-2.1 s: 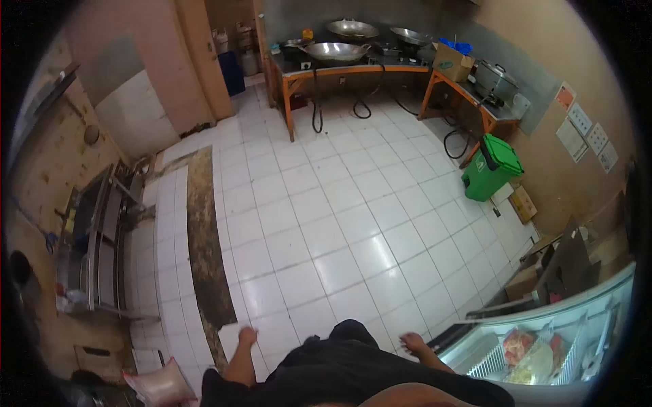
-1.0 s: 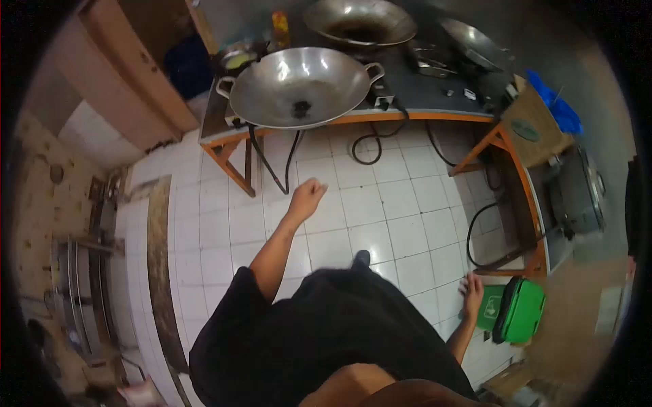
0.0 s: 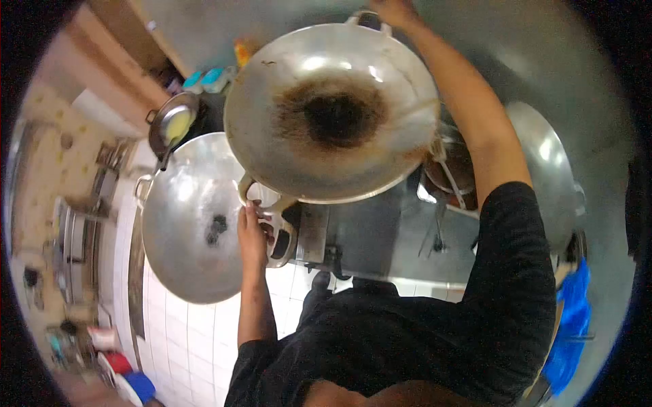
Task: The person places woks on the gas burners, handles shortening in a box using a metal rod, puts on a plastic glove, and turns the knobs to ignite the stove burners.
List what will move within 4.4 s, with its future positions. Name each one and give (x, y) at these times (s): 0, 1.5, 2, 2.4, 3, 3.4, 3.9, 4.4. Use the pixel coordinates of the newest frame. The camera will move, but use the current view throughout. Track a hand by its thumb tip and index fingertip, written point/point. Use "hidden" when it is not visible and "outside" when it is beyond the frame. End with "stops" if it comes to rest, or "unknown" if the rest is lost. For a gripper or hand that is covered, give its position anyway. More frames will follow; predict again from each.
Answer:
large wok with burnt brown stains: (332, 114) (186, 349) (173, 357) (160, 338) (113, 198) (129, 196) (130, 204) (124, 188)
left hand: (247, 204)/(258, 206) (190, 396)/(203, 393) outside (150, 391)/(162, 389) (84, 280)/(95, 279) (72, 256)/(82, 257) (66, 273)/(76, 275) (65, 272)/(72, 274)

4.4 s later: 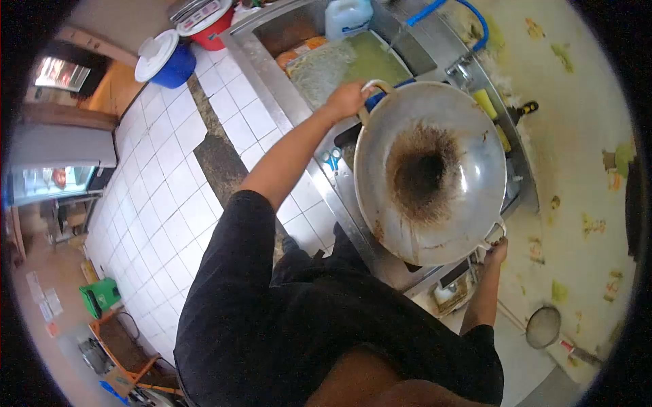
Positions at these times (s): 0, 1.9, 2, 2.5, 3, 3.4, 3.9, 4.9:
left hand: (366, 89)/(356, 90) (192, 284)/(197, 285) (194, 287)/(199, 288) (156, 263)/(161, 262) (166, 318)/(169, 319) (149, 344)/(150, 343) (144, 360)/(145, 358) (169, 406)/(169, 403)
right hand: (502, 237)/(498, 238) (296, 62)/(298, 64) (295, 58)/(299, 57) (162, 145)/(164, 145) (99, 223)/(100, 220) (97, 326)/(98, 323) (109, 355)/(110, 353) outside

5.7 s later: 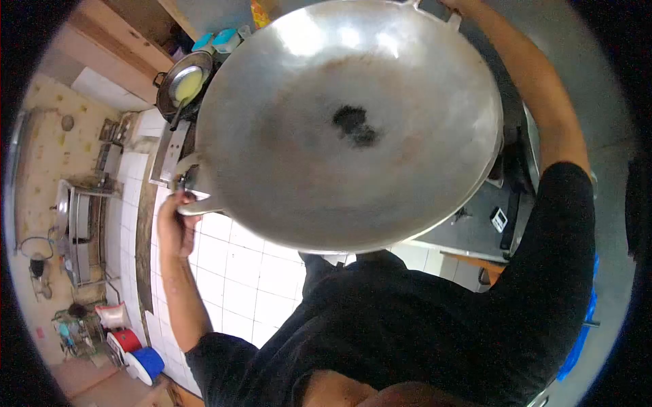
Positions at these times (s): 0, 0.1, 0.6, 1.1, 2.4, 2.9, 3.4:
large silver wok with a small black spot: (348, 126) (370, 109) (348, 80) stops
left hand: (177, 192)/(184, 199) (216, 201)/(224, 207) (320, 167)/(327, 173) (256, 148)/(275, 158) (210, 93)/(222, 104) (204, 87)/(214, 96) (204, 88)/(215, 96)
right hand: (428, 4)/(430, 6) outside outside outside (441, 16)/(444, 17) (443, 20)/(444, 27) (446, 21)/(443, 25)

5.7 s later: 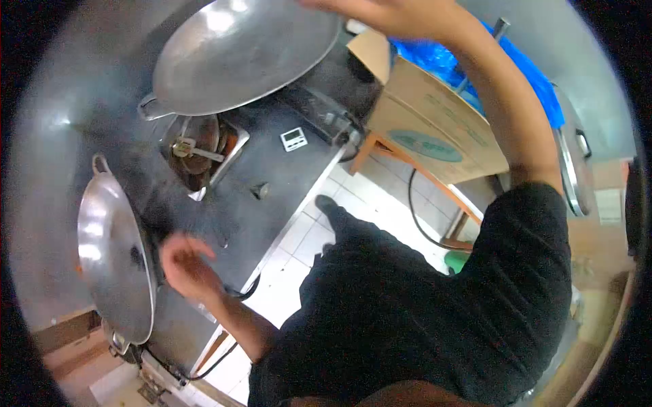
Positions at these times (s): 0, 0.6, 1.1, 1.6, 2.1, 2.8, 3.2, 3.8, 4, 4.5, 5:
open cardboard box of shortening: (448, 117) (435, 112) (437, 110) (433, 126) (435, 126) (439, 123) (439, 122) stops
blue plastic box liner: (489, 71) (489, 71) (502, 83) (470, 80) (460, 73) (461, 71) (462, 75) (465, 81) (464, 82) stops
long metal rod with a scraper blade: (484, 53) (484, 53) (484, 53) (474, 66) (471, 67) (511, 63) (511, 67) (517, 71) (517, 72) (518, 71) (507, 67)

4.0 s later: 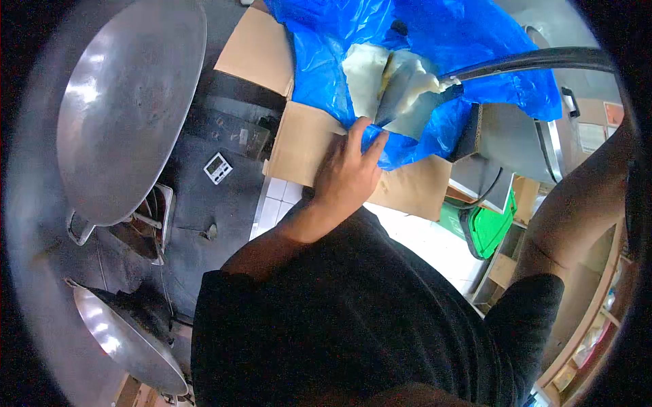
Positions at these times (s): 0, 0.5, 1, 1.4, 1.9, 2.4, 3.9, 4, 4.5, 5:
open cardboard box of shortening: (377, 117) (378, 117) (377, 119) (374, 119) (370, 96) stops
blue plastic box liner: (407, 66) (410, 67) (406, 67) (409, 68) (574, 262) stops
long metal rod with a scraper blade: (506, 64) (509, 62) (489, 54) (455, 59) (469, 65) hidden hidden hidden hidden hidden
bundle of clear plastic gloves: hidden hidden hidden hidden hidden hidden (588, 340) (588, 340) (590, 334) (578, 317)

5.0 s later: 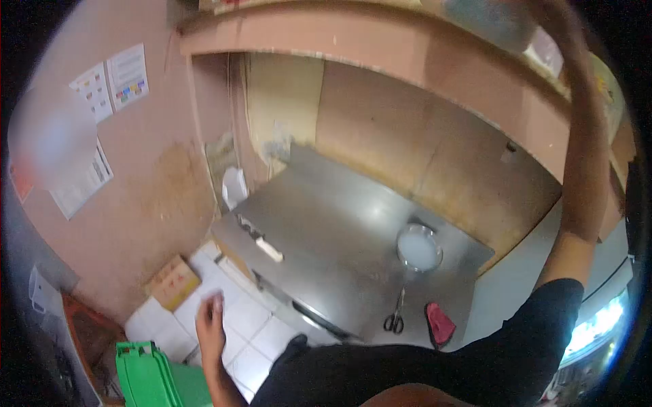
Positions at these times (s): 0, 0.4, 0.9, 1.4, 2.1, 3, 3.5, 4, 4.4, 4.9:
round clear plastic container: (494, 20) (331, 226) (330, 266) (332, 272) (332, 272) (332, 272) (332, 272) (332, 272) (332, 272) hidden
bundle of clear plastic gloves: (361, 120) (300, 231) (316, 248) (324, 239) (328, 244) (323, 247) (320, 244) (330, 262) (307, 295) hidden
single clear plastic glove: hidden hidden hidden hidden (336, 253) (323, 251) (317, 259) (268, 273) (239, 367) hidden
left hand: (219, 306)/(220, 299) (278, 223)/(297, 215) (308, 259)/(308, 258) (325, 263)/(310, 237) (330, 250)/(326, 237) (306, 236)/(298, 233) (315, 252)/(312, 251) (244, 277)/(245, 269) (221, 372)/(218, 368) unknown
right hand: outside (332, 273)/(351, 260) (334, 270)/(337, 263) (350, 249)/(350, 249) (346, 247)/(349, 245) (349, 238)/(343, 241) (322, 256)/(325, 243) (329, 268)/(328, 266) (249, 362)/(247, 354) unknown

